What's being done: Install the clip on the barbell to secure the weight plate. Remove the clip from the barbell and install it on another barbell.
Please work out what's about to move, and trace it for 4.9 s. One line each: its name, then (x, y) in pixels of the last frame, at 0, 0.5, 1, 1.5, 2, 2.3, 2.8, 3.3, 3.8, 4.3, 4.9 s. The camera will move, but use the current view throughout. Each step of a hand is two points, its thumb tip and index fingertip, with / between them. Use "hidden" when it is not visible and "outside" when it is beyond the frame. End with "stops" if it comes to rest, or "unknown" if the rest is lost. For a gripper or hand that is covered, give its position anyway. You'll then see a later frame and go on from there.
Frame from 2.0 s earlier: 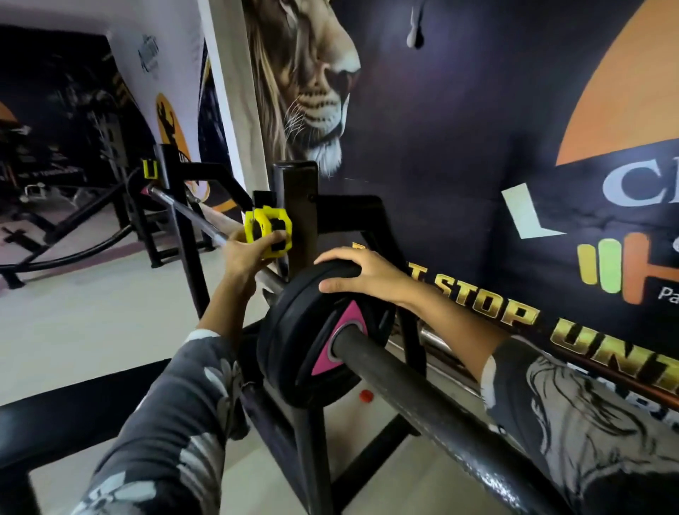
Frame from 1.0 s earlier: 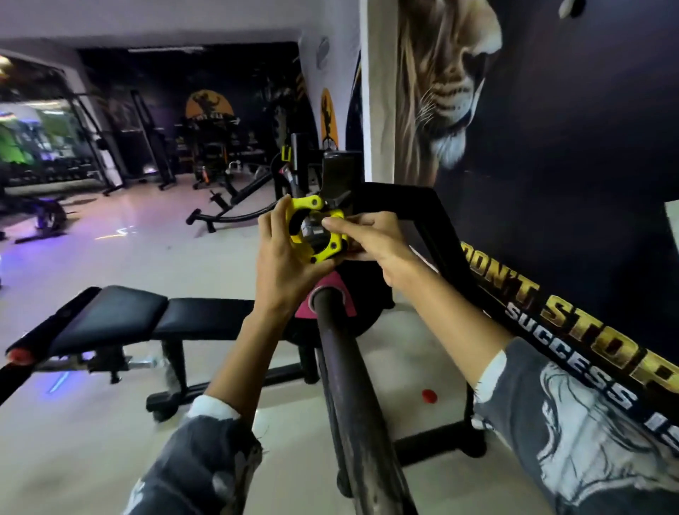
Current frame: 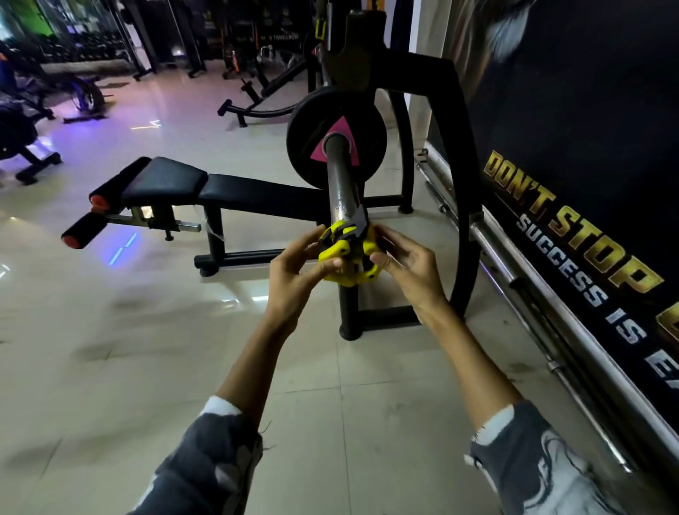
yellow barbell clip: (349, 254) (341, 178) (340, 147) (342, 149) (337, 144) (337, 147) (337, 147) (332, 149) (332, 149) hidden hidden
left hand: (342, 263)/(326, 227) (328, 180)/(322, 163) (345, 126)/(329, 143) (352, 108)/(335, 126) (333, 116)/(322, 136) (326, 131)/(321, 147) (325, 127)/(317, 142) (325, 203)/(319, 206) (256, 338)/(256, 348) outside outside
right hand: (372, 259)/(381, 221) (361, 184)/(363, 173) (358, 160)/(358, 155) (358, 155)/(356, 149) (345, 145)/(353, 92) (345, 146)/(354, 90) (347, 139)/(356, 98) (364, 203)/(364, 199) (289, 334)/(295, 334) (31, 420)/(56, 409) outside

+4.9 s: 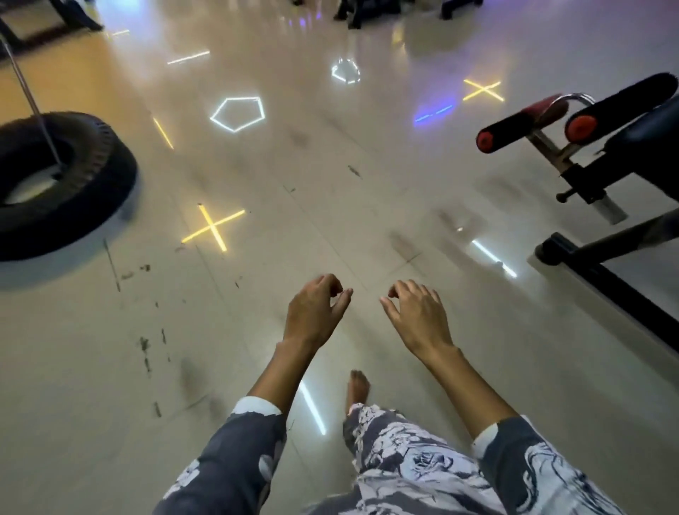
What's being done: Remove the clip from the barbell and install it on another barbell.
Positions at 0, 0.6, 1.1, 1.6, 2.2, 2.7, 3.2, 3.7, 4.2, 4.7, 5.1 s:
left hand: (350, 291)/(338, 297) (348, 85)/(340, 94) (411, 19)/(404, 26) outside outside outside outside outside outside outside outside
right hand: (385, 298)/(394, 300) (367, 91)/(373, 99) (425, 25)/(428, 35) outside outside outside outside outside outside outside outside

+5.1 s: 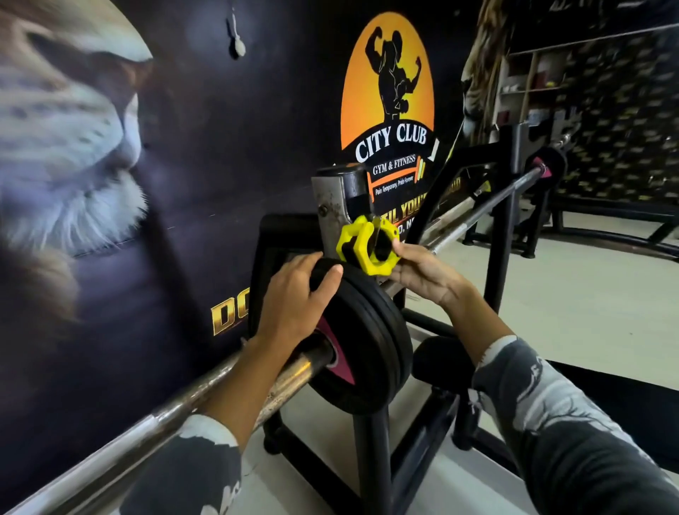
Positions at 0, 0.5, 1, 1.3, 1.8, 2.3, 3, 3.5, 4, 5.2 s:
yellow barbell clip: (369, 245) (451, 267) outside outside outside outside (170, 453) (303, 353) (287, 357) (291, 356)
left hand: (338, 266)/(323, 250) (335, 268)/(322, 252) outside outside unknown
right hand: (386, 243)/(371, 248) (489, 276)/(465, 258) outside outside outside outside (186, 495)/(222, 453) (320, 388)/(323, 377) (332, 352)/(317, 361) (325, 374)/(340, 369)

